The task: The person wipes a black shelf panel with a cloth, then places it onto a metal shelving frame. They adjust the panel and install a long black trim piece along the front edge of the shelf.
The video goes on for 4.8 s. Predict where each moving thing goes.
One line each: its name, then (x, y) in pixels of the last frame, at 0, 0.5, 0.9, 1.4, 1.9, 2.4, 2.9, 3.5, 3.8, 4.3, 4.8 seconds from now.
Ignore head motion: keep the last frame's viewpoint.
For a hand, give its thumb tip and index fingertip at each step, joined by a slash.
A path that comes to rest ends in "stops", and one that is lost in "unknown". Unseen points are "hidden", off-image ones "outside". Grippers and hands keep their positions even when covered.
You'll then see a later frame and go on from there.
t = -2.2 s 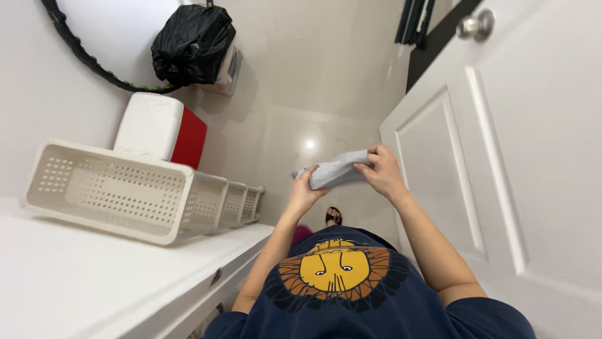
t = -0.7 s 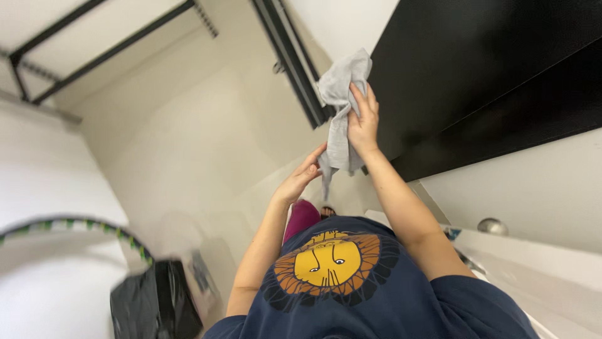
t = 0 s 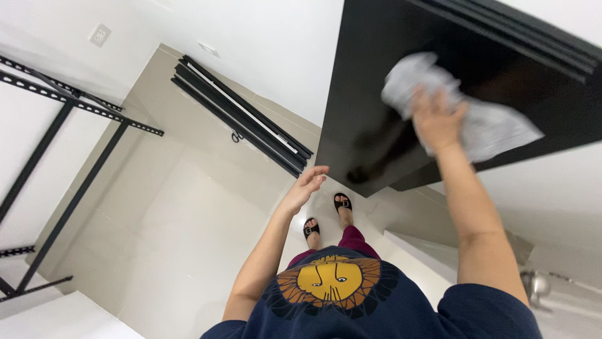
light grey cloth: (456, 111) (391, 51) (448, 109) (507, 112) (516, 113) (500, 157) (438, 280) (303, 268) (238, 288) (177, 315) outside
glossy black shelf panel: (414, 99) (414, 99) (414, 99) (414, 99) (398, 105) (379, 141) (330, 200) (249, 207) (217, 205) (200, 212) (156, 237)
left hand: (321, 175)/(327, 169) (328, 126)/(334, 124) (344, 98)/(348, 94) (366, 15)/outside (336, 20)/(337, 10) (286, 84)/(297, 76) (210, 212)/(220, 191) (88, 244)/(105, 223) (52, 214)/(76, 191) (62, 235)/(42, 214) outside/(23, 332)
right hand: (420, 112)/(419, 89) (353, 59)/(345, 42) (414, 121)/(410, 115) (491, 120)/(490, 122) (536, 115)/(569, 95) (503, 172)/(543, 141) (441, 300)/(460, 275) (310, 281)/(314, 260) (243, 300)/(249, 278) (188, 336)/(179, 328) outside

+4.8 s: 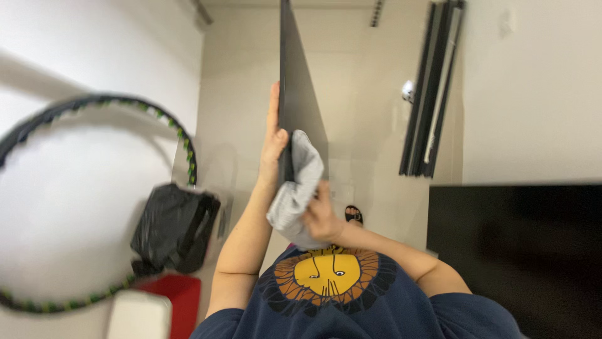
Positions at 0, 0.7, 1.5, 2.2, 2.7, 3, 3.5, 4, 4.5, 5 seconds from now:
light grey cloth: (298, 188) (283, 160) (305, 109) (303, 193) (317, 165) (310, 181) (290, 186) (318, 200) (326, 136) (317, 156)
glossy black shelf panel: (301, 104) (309, 108) (287, 125) (275, 118) (292, 136) (283, 150) (250, 160) (234, 171) (267, 174) (282, 172)
left hand: (285, 133)/(274, 86) (278, 151)/(276, 101) (263, 154)/(256, 106) (247, 157)/(240, 109) (300, 196)/(288, 176) (308, 230)/(303, 208) (282, 208)/(278, 199) (300, 211)/(293, 204) (299, 213)/(293, 201) (302, 205)/(295, 194)
right hand: (302, 215)/(298, 193) (298, 203)/(292, 193) (304, 92)/(301, 78) (303, 171)/(310, 164) (312, 188)/(318, 165) (306, 210)/(309, 189) (290, 216)/(291, 199) (315, 194)/(316, 180) (322, 135)/(323, 126) (316, 168)/(317, 159)

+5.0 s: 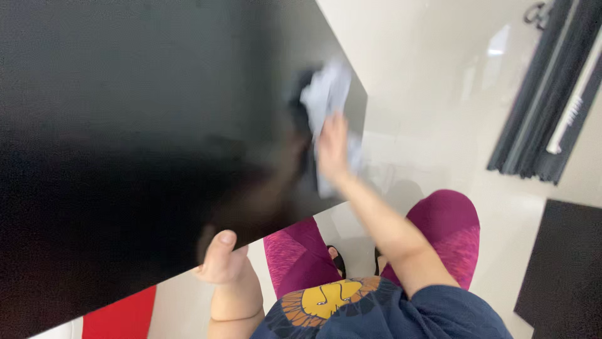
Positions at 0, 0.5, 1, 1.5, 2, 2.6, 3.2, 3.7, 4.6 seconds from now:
light grey cloth: (328, 113) (308, 164) hidden hidden hidden hidden hidden hidden hidden
glossy black shelf panel: (179, 132) (20, 119) hidden hidden hidden hidden hidden hidden hidden
left hand: (231, 233)/(208, 202) (261, 259)/(251, 209) unknown
right hand: (324, 137)/(329, 119) (293, 204)/(293, 170) unknown

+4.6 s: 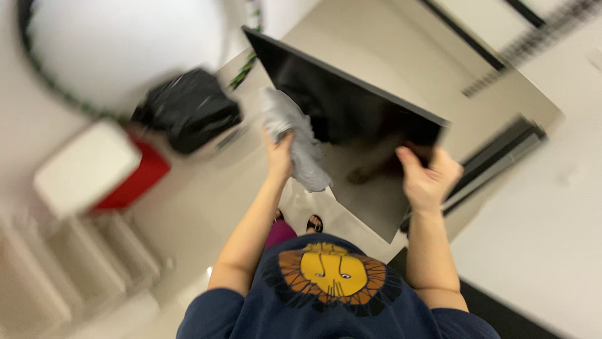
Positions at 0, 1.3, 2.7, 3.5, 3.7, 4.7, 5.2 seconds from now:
light grey cloth: (294, 137) (94, 113) hidden hidden hidden hidden hidden
glossy black shelf panel: (357, 132) (226, 85) (500, 82) outside outside (498, 33) outside
left hand: (291, 133)/(274, 116) (165, 102)/(158, 88) (450, 38)/(426, 32) (427, 22)/(421, 6) (406, 64)/(402, 70) (404, 20)/(397, 27) outside
right hand: (403, 148)/(414, 147) (243, 95)/(258, 97) (422, 106)/(427, 104) outside outside outside outside

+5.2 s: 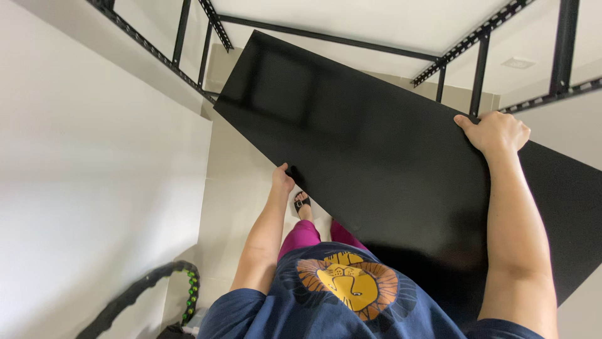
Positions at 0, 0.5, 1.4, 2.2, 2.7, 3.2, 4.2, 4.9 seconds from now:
glossy black shelf panel: (390, 160) (375, 114) (355, 60) (354, 49) (357, 47) (353, 42) (352, 49) (358, 53)
left hand: (287, 159)/(292, 156) (281, 130)/(287, 133) (285, 110)/(288, 116) (289, 102)/(283, 104) (290, 105)/(287, 112) (286, 98)/(286, 100) (291, 96)/(287, 94) (321, 106)/(328, 106)
right hand: (454, 121)/(482, 132) (438, 58)/(465, 65) outside outside outside outside outside (409, 3)/outside

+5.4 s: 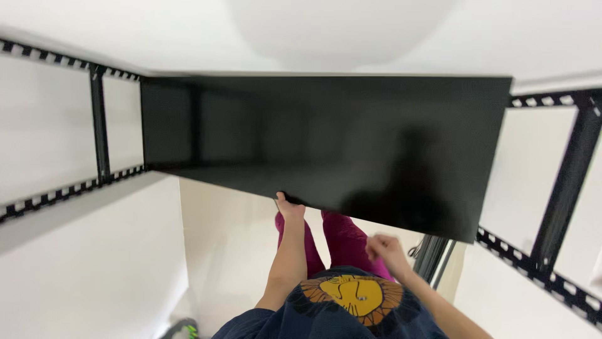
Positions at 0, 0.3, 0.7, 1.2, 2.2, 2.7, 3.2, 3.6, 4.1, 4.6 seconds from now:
glossy black shelf panel: (325, 146) (333, 152) (344, 150) (338, 147) (333, 144) (328, 143) (323, 140) (322, 140) (313, 139) (313, 139)
left hand: (278, 192)/(287, 186) (275, 198)/(285, 190) (277, 192)/(288, 184) (283, 188)/(296, 188) (288, 184)/(297, 185) (291, 180)/(296, 182) (291, 178)/(294, 180) (293, 178)/(294, 180) (298, 166)/(301, 168) (322, 179)/(317, 172)
right hand: (370, 239)/(368, 248) (397, 225)/(388, 214) (394, 220)/(394, 199) (392, 212)/(395, 195) (386, 201)/(386, 187) (379, 193)/(381, 184) (375, 188)/(375, 183) (374, 188)/(369, 191) (363, 188)/(361, 190) (395, 243)/(391, 242)

